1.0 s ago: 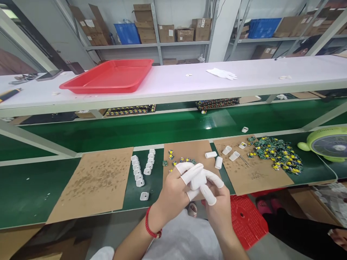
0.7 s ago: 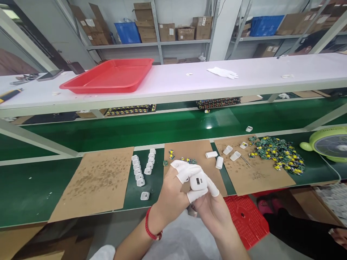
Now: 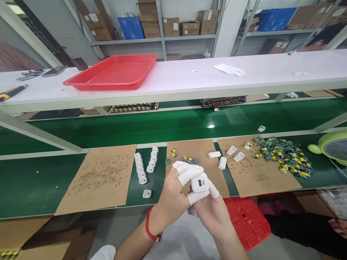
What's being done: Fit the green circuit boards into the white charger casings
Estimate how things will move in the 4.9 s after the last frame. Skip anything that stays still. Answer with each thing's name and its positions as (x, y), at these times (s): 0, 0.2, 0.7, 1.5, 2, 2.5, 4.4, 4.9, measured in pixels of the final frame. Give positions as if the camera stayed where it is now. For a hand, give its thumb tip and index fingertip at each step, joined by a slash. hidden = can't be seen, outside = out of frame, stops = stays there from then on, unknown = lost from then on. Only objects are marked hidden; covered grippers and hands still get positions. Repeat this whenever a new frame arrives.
white charger casing with circuit board: (200, 183) (202, 190) (213, 219) (183, 184) (167, 149) (165, 156) (167, 144) (167, 144)
empty white charger casing: (147, 194) (147, 194) (147, 194) (147, 194) (147, 194) (147, 194) (147, 194) (156, 184)
left hand: (205, 186)/(204, 174) (212, 194)/(211, 179) (231, 226)/(227, 204) (187, 190)/(192, 174) (168, 151)/(168, 149) (165, 157)/(165, 155) (132, 206)/(138, 196) (157, 185)/(154, 183)
right hand: (206, 178)/(201, 176) (211, 187)/(200, 176) (225, 210)/(214, 192) (192, 196)/(188, 189) (208, 200)/(206, 194) unknown

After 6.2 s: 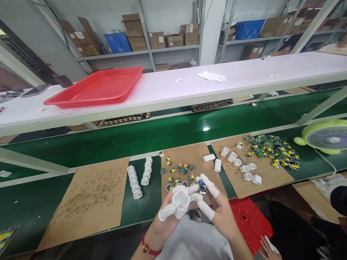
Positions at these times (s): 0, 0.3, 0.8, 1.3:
empty white charger casing: (181, 203) (175, 194) (180, 200) (178, 197)
left hand: (175, 205)/(185, 188) (171, 190)/(184, 185) (171, 196)/(188, 188) (170, 186)/(192, 189)
right hand: (198, 200)/(200, 175) (195, 199)/(195, 177) (199, 188)/(199, 173) (198, 196)/(200, 176)

